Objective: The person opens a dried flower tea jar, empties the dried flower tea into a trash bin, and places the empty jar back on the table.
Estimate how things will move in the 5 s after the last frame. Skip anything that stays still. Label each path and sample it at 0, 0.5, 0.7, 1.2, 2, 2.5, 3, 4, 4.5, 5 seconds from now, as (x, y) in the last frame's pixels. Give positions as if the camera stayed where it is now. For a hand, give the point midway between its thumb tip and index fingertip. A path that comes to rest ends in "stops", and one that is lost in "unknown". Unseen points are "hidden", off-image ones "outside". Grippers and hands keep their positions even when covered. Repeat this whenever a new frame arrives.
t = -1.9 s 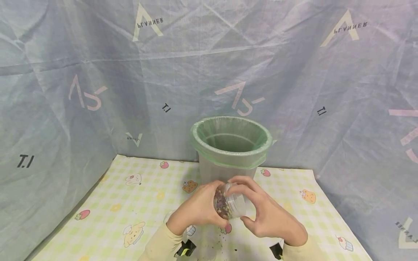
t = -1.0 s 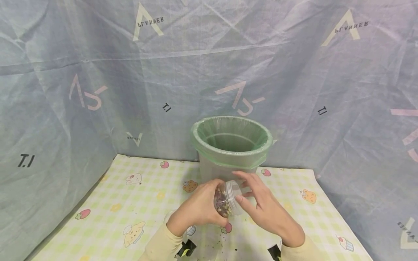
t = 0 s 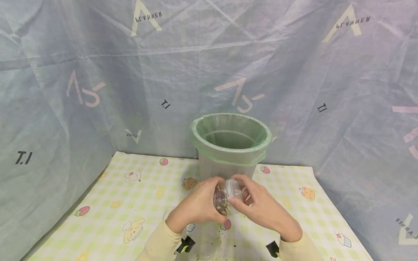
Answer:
clear plastic tea jar: (223, 197) (222, 197) (221, 197) (221, 197) (220, 189) stops
clear plastic jar lid: (234, 195) (236, 196) (235, 196) (237, 196) (252, 194) (268, 212) (274, 224) (278, 248) stops
left hand: (229, 203) (227, 202) (226, 201) (225, 200) (220, 191) stops
right hand: (231, 189) (231, 193) (231, 194) (233, 197) (248, 196) (261, 211) (268, 223) (277, 248) (272, 252) (272, 252)

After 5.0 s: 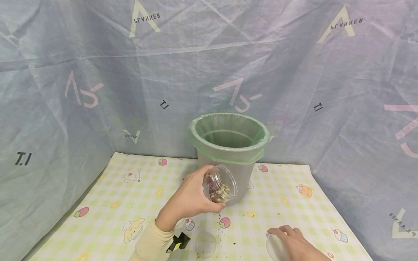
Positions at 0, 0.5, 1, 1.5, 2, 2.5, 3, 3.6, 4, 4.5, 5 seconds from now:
clear plastic tea jar: (219, 185) (218, 185) (218, 184) (217, 182) (215, 180) (212, 177) (207, 170) (199, 164) (198, 162) (198, 162) (197, 151)
left hand: (222, 188) (222, 188) (221, 187) (220, 185) (218, 182) (216, 179) (212, 174) (206, 166) (205, 164) (205, 164) (203, 153)
right hand: (271, 249) (270, 250) (271, 242) (271, 220) (273, 199) (274, 173) (266, 153) (251, 151) stops

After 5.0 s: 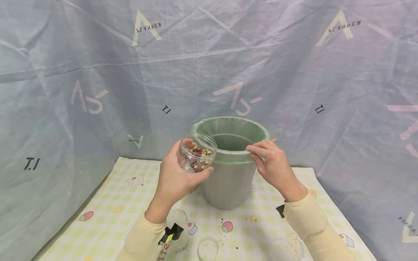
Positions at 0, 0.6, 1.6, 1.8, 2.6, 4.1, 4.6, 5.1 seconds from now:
clear plastic tea jar: (197, 154) (197, 139) (202, 122) (201, 120) (204, 111) (210, 108) (213, 108) (215, 107)
left hand: (203, 156) (202, 142) (204, 123) (203, 122) (206, 113) (211, 111) (214, 110) (215, 110)

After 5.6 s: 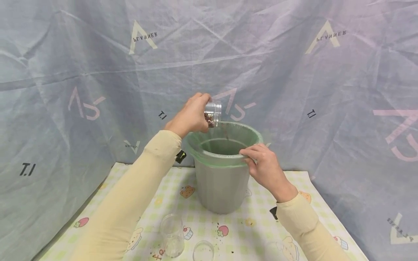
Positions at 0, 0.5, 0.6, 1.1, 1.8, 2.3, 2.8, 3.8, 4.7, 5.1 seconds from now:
clear plastic tea jar: (210, 115) (211, 117) (211, 117) (212, 117) (215, 118) (217, 118) (220, 119) (227, 128) (228, 134) (226, 125)
left hand: (208, 115) (209, 116) (210, 117) (210, 117) (213, 116) (214, 116) (218, 116) (227, 124) (230, 131) (225, 122)

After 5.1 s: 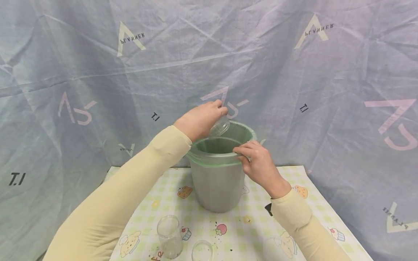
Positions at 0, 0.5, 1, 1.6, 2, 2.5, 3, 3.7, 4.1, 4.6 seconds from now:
clear plastic tea jar: (218, 124) (215, 119) (215, 113) (212, 109) (199, 117) (194, 135) (195, 151) (219, 196) (232, 223) (239, 240)
left hand: (217, 121) (211, 115) (213, 114) (215, 110) (204, 116) (197, 132) (201, 151) (222, 196) (234, 224) (241, 242)

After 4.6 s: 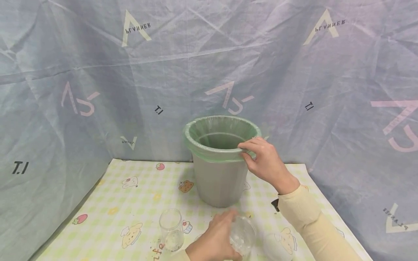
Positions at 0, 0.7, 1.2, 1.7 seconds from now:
clear plastic tea jar: (241, 236) (243, 243) stops
left hand: (243, 237) (244, 246) (246, 244) unknown

